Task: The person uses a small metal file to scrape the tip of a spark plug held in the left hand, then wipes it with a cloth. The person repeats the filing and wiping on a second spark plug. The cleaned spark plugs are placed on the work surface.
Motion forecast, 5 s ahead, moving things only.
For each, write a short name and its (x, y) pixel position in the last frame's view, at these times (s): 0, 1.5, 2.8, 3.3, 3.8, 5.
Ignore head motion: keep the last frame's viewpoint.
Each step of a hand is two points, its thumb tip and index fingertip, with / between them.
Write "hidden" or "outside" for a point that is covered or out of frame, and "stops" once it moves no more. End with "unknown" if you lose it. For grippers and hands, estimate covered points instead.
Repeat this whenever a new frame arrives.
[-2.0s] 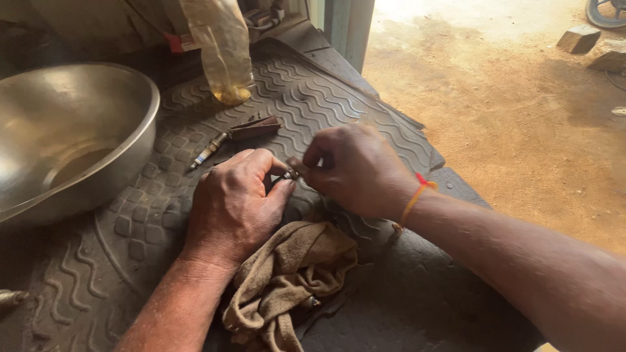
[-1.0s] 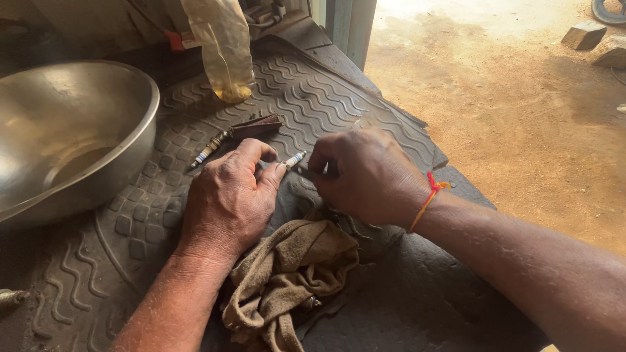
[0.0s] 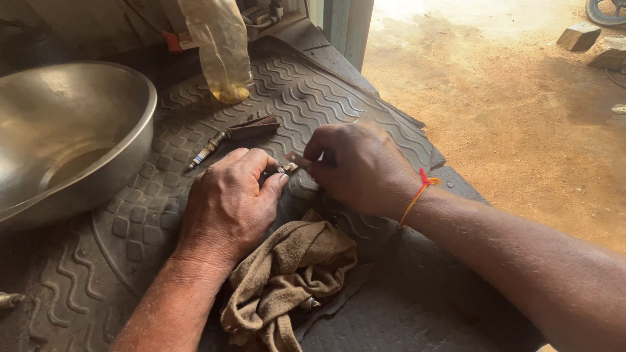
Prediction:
small flat metal file: (298, 160) (308, 180) (303, 157) (306, 185) (300, 165) (292, 159)
left hand: (283, 177)/(270, 173) (281, 157)/(269, 163) (285, 174)/(266, 159) (284, 173)/(270, 167) (285, 180)/(270, 171) (285, 179)/(271, 174)
right hand: (303, 165)/(310, 159) (315, 183)/(323, 180) (302, 161)/(314, 156) (307, 187)/(319, 183) (305, 170)/(314, 165) (293, 166)/(306, 163)

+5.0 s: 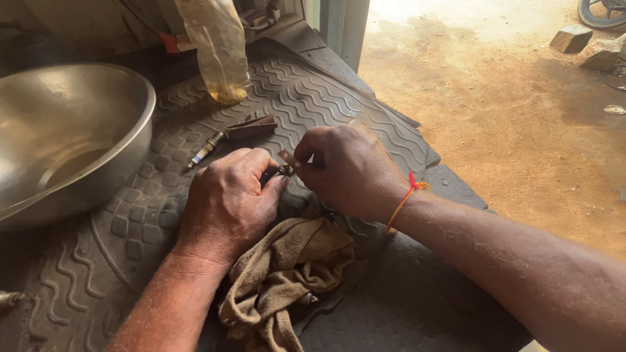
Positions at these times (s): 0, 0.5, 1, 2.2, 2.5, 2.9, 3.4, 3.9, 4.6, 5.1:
small flat metal file: (290, 159) (293, 156) (294, 158) (290, 160) (290, 158) (292, 160) (319, 110) (316, 113) (315, 153) (304, 161)
left hand: (283, 179)/(269, 174) (285, 177)/(266, 179) (283, 179)/(269, 178) (285, 172)/(265, 180) (285, 171)/(267, 178) (282, 176)/(266, 175) (281, 178)/(274, 167) stops
right hand: (291, 166)/(304, 163) (291, 159)/(304, 158) (291, 161)/(304, 157) (294, 162)/(304, 159) (285, 160)/(305, 160) (291, 165)/(303, 159) (333, 112)/(342, 118) (320, 125)/(323, 103) (317, 155)/(321, 143) (310, 162)/(312, 152)

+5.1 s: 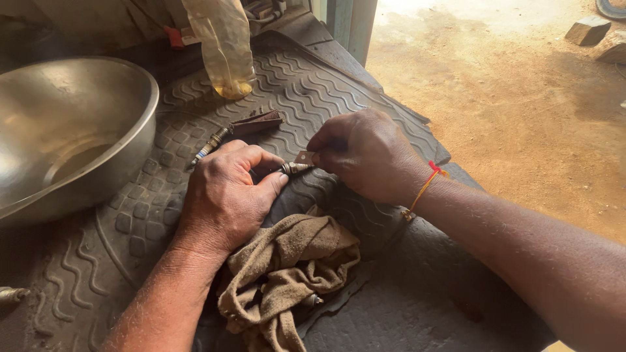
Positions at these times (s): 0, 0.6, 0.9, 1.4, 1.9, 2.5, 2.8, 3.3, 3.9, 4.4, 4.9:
small flat metal file: (306, 157) (305, 161) (305, 159) (305, 159) (305, 160) (304, 159) (303, 162) (306, 166) (304, 161) (301, 158) (295, 165)
left hand: (283, 177)/(276, 165) (281, 169)/(273, 164) (281, 175)/(268, 160) (279, 167)/(268, 162) (278, 162)/(265, 164) (279, 170)/(267, 166) (279, 166)/(269, 166) (281, 171)/(270, 168) (280, 168)/(271, 167) (282, 178)/(269, 173) (283, 179)/(266, 176)
right hand: (312, 159)/(314, 149) (315, 164)/(314, 153) (314, 164)/(314, 152) (315, 163)/(315, 152) (312, 164)/(313, 152) (311, 164)/(314, 153) (312, 164)/(314, 155) (309, 167)/(313, 156) (314, 165)/(315, 154) (308, 161)/(310, 149) (308, 165)/(308, 160)

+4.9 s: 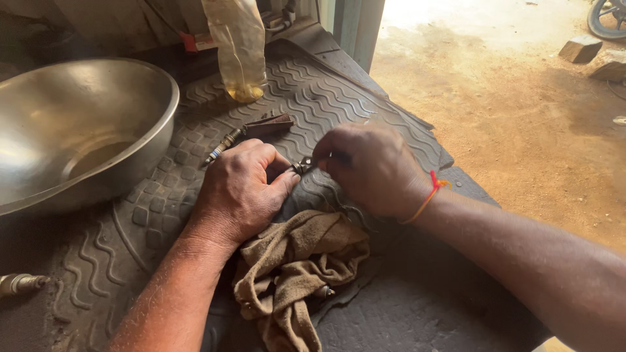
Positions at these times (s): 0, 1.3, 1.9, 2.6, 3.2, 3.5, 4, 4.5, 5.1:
small flat metal file: (308, 162) (306, 163) (311, 169) (306, 165) (317, 171) (306, 163) (316, 174) (316, 158) (312, 163)
right hand: (321, 162)/(320, 158) (314, 167)/(315, 164) (321, 176)/(322, 172) (314, 171)/(311, 166) (325, 178)/(327, 173) (315, 171)/(314, 166) (329, 176)/(328, 173) (327, 159)/(318, 142) (318, 160)/(313, 159)

